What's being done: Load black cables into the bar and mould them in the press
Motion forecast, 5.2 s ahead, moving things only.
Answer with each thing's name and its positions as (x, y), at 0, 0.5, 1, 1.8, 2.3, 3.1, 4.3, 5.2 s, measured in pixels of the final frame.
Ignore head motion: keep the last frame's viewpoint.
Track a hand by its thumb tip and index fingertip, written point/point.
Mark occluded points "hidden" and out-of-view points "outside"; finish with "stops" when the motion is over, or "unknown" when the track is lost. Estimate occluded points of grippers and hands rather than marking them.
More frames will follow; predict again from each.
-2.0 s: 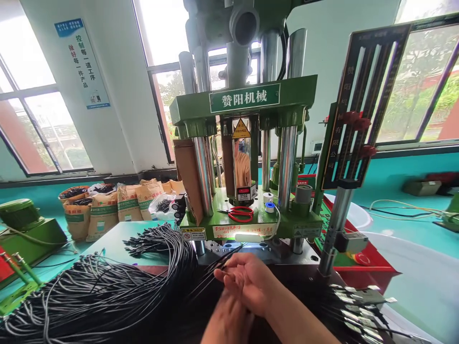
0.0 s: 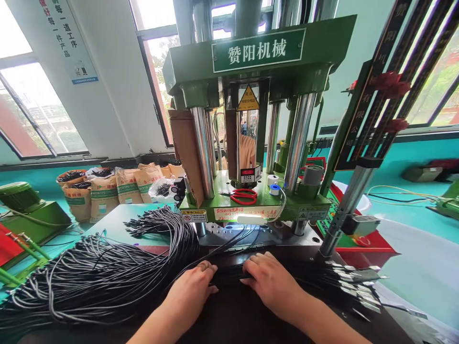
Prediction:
large bundle of black cables with metal terminals: (265, 273) (266, 270) (265, 269) (265, 270) (263, 268) (273, 269) (297, 271) (275, 267)
small bunch of black cables: hidden hidden hidden hidden hidden (323, 318) (340, 339) (303, 302)
left hand: (213, 286)/(219, 268) (211, 279)/(214, 276) (213, 276)/(214, 275) (213, 270)/(211, 274) (213, 271)/(213, 275) outside outside (323, 320)/(313, 316)
right hand: (246, 278)/(249, 280) (240, 274)/(239, 269) (240, 274)/(240, 268) (248, 269)/(246, 268) (326, 259)/(315, 265) (339, 296)/(318, 287) (343, 270)/(350, 286) (309, 291)/(294, 259)

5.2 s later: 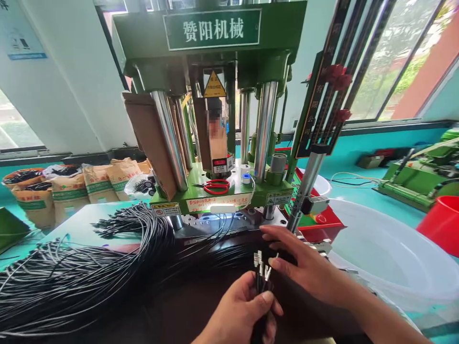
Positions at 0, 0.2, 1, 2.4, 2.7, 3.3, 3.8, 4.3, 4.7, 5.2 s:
small bunch of black cables: (262, 279) (253, 278) (237, 278) (235, 271) (244, 277) (251, 279) (242, 271) (250, 274) stops
long metal holder bar: hidden hidden (263, 246) (271, 258) (269, 264) (264, 262) (271, 265) (267, 265) (266, 267) (263, 268)
left hand: (276, 292)/(271, 290) (264, 282)/(260, 283) (255, 276)/(251, 279) (259, 277)/(254, 278) (259, 279)/(254, 282) (271, 282)/(262, 297) (260, 276)/(255, 275) (264, 273)/(257, 281) (266, 280)/(259, 289) (266, 280)/(259, 288)
right hand: (267, 269)/(256, 242) (243, 249)/(233, 250) (284, 262)/(273, 247) (281, 264)/(270, 255) (278, 268)/(267, 260) (276, 270)/(264, 262) (279, 271)/(268, 262) (279, 271)/(266, 264) (278, 272)/(266, 266) (275, 279)/(264, 269)

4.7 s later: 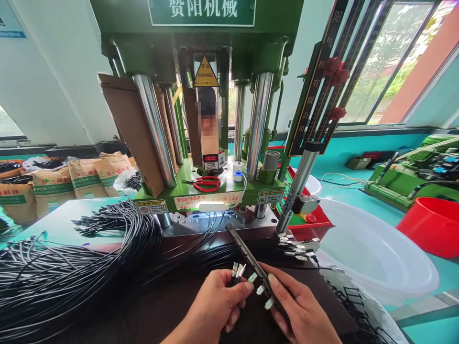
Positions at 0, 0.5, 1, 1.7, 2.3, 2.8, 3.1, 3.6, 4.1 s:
small bunch of black cables: (238, 277) (236, 275) (222, 272) (223, 272) (217, 268) (225, 275) (224, 274) (223, 283) (224, 287)
long metal holder bar: (255, 268) (251, 269) (256, 268) (252, 271) (259, 273) (254, 277) (253, 279) (254, 279) (251, 283)
left hand: (254, 282)/(246, 291) (254, 282)/(247, 290) (240, 270)/(237, 274) (242, 273)/(237, 282) (228, 263)/(225, 266) (244, 270)/(237, 278) (242, 272)/(236, 279) (233, 268)/(229, 270) (229, 269)/(225, 281)
right hand: (267, 274)/(255, 266) (264, 281)/(252, 270) (267, 278)/(256, 269) (264, 283)/(251, 272) (272, 282)/(259, 272) (268, 287)/(254, 277) (266, 288)/(252, 279) (268, 288)/(255, 279) (266, 293)/(252, 284)

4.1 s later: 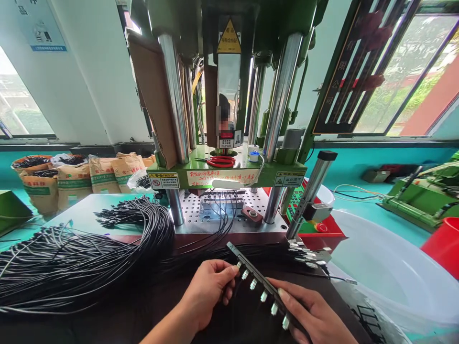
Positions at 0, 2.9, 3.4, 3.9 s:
small bunch of black cables: (222, 229) (217, 212) (177, 210) (131, 207)
long metal holder bar: (222, 196) (222, 196) (221, 197) (212, 232)
left hand: (241, 265)/(236, 277) (222, 213)/(225, 215) unknown
right hand: (277, 289)/(263, 282) (231, 185)/(232, 181) (233, 194)/(235, 194) (237, 220)/(234, 229)

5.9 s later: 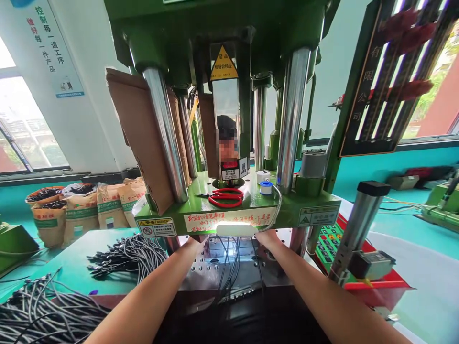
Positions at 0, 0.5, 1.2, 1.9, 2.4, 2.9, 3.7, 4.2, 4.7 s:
small bunch of black cables: (233, 269) (232, 270) (232, 271) (234, 276) (234, 278) (231, 269) (231, 272) (229, 273) (227, 284)

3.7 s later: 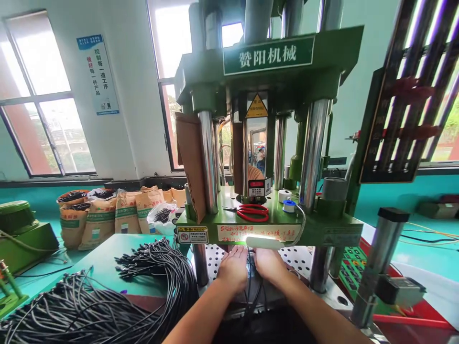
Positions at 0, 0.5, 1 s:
small bunch of black cables: (252, 285) (250, 286) (250, 296)

